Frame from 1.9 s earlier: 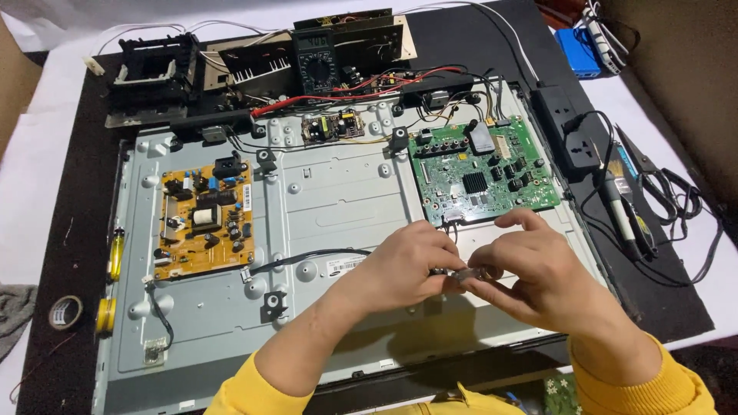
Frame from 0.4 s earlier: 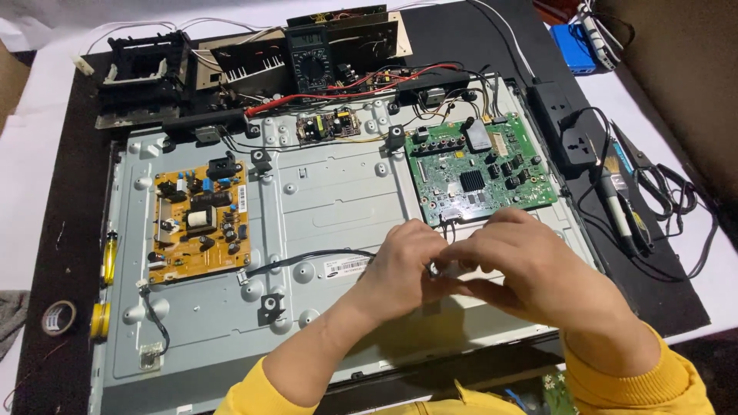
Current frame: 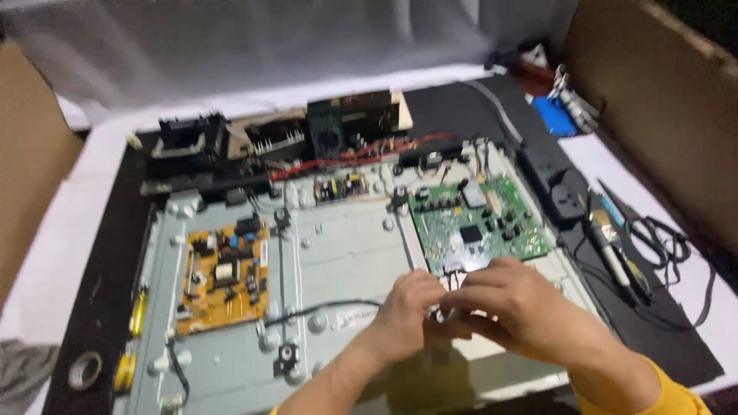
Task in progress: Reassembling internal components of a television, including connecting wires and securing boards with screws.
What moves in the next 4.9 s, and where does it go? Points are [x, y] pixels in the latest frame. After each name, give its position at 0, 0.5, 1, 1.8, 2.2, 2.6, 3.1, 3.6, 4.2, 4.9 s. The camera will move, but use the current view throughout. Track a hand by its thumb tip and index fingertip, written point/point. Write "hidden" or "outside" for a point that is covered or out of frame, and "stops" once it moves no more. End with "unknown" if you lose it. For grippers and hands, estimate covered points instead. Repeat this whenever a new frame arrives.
small clear-handled screwdriver: [443, 314] [449, 310] [433, 310] [432, 313] [428, 314] [431, 307] [438, 318] [444, 308] [441, 302] [443, 299]
left hand: [469, 334]/[453, 317] [466, 328]/[464, 311] [454, 309]/[449, 310] [462, 316]/[462, 318] [468, 333]/[465, 313] [463, 331]/[448, 310] [462, 343]/[464, 323] [460, 336]/[450, 320] [459, 327]/[458, 309] [456, 319]/[450, 309]
right hand: [459, 327]/[444, 308] [465, 313]/[446, 303] [458, 318]/[431, 311] [446, 307]/[429, 297] [439, 318]/[419, 298] [429, 313]/[441, 301] [449, 317]/[450, 309] [450, 307]/[444, 297] [455, 296]/[452, 287] [453, 294]/[452, 282]

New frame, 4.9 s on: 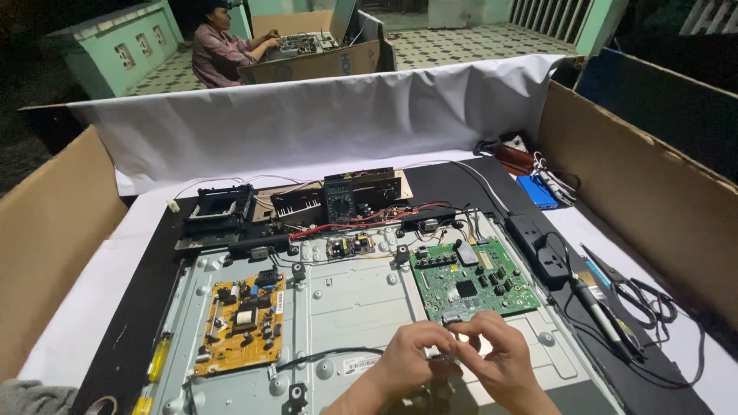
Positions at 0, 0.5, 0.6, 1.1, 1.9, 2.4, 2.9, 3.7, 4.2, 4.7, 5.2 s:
small clear-handled screwdriver: [445, 352] [479, 278] [456, 244] [409, 234] [411, 235] [410, 239] [408, 241] [404, 237] [402, 238] [405, 238] [408, 237]
left hand: [458, 371]/[452, 361] [422, 274]/[421, 255] [404, 238]/[403, 229] [401, 252]/[403, 249] [409, 258]/[408, 254] [410, 256]/[404, 255] [415, 253]/[406, 249] [423, 251]/[411, 246] [416, 252]/[407, 245] [415, 252]/[412, 243] [420, 255]/[408, 249]
right hand: [453, 346]/[452, 335] [470, 283]/[465, 271] [448, 247]/[445, 240] [406, 234]/[405, 226] [408, 231]/[400, 222] [408, 234]/[398, 220] [406, 236]/[400, 226] [404, 234]/[396, 226] [401, 231]/[392, 224] [401, 229]/[396, 224] [403, 230]/[398, 221]

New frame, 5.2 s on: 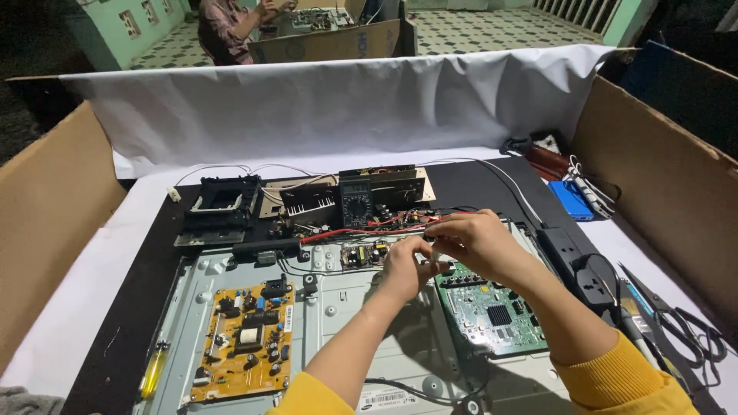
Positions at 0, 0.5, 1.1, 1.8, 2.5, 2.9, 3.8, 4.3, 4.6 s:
left hand: [445, 267]/[431, 259] [443, 260]/[430, 257] [434, 258]/[433, 260] [437, 261]/[433, 252] [436, 256]/[434, 252] [435, 259]/[436, 255] [439, 257]/[427, 247] [441, 254]/[427, 253] [440, 251]/[428, 252]

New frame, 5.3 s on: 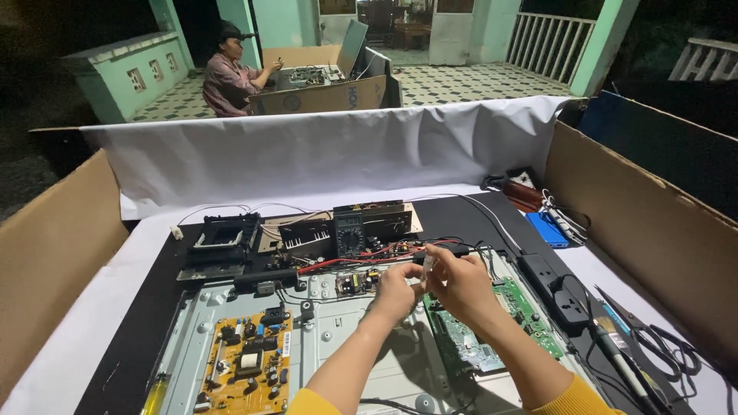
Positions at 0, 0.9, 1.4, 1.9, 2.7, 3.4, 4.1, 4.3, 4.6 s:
left hand: [428, 286]/[425, 277] [426, 283]/[419, 278] [430, 291]/[427, 278] [428, 291]/[426, 279] [422, 289]/[427, 278] [437, 284]/[429, 279] [440, 290]/[430, 278] [441, 291]/[431, 278] [432, 283]/[425, 255]
right hand: [434, 275]/[427, 249] [427, 281]/[418, 246] [434, 278]/[426, 247] [429, 283]/[420, 252] [432, 283]/[420, 250] [421, 270]/[420, 250] [425, 271]/[427, 265] [427, 271]/[429, 266] [438, 275]/[435, 270]

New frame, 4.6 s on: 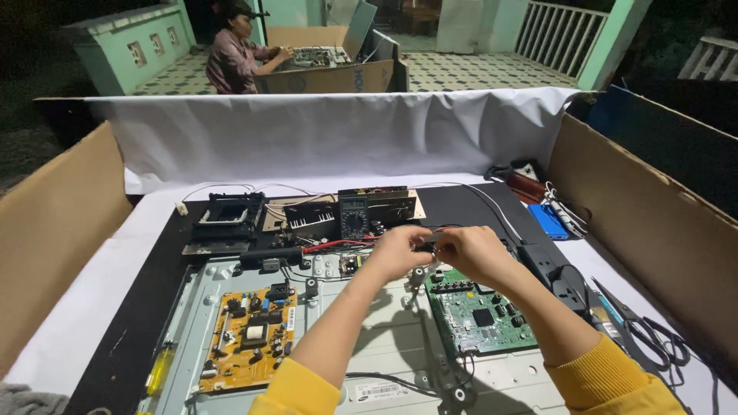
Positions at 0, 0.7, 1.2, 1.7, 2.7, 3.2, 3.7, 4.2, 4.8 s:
small clear-handled screwdriver: [435, 250] [425, 259] [342, 263] [394, 246] [312, 261] [307, 265] [308, 261] [305, 254] [313, 258]
left hand: [435, 263]/[428, 237] [233, 227]/[228, 220] [308, 261]/[305, 253] [308, 278]/[302, 268] [322, 275]/[316, 269] [322, 274]/[317, 271] [324, 271]/[315, 268] [331, 265]/[310, 267] [331, 267]/[323, 264]
right hand: [441, 256]/[438, 251] [427, 262]/[430, 254] [336, 261]/[337, 251] [387, 233]/[395, 230] [311, 260]/[314, 252] [309, 267]/[305, 257] [310, 260]/[303, 252] [309, 262]/[308, 252] [316, 259]/[316, 260]

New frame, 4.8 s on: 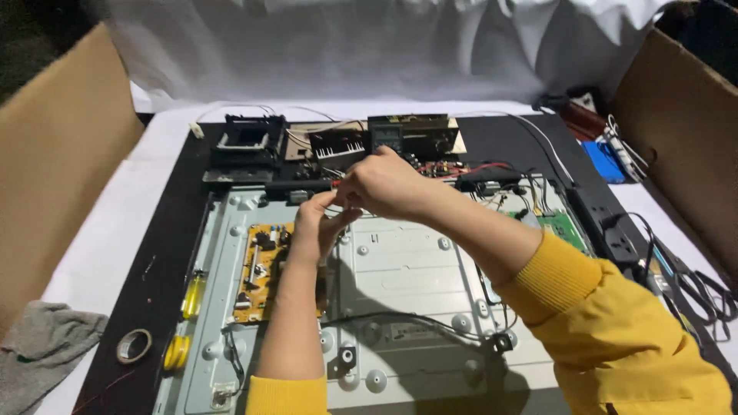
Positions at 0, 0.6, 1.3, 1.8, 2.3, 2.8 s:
small clear-handled screwdriver: [347, 201] [351, 206] [361, 210] [345, 205] [348, 206] [350, 196]

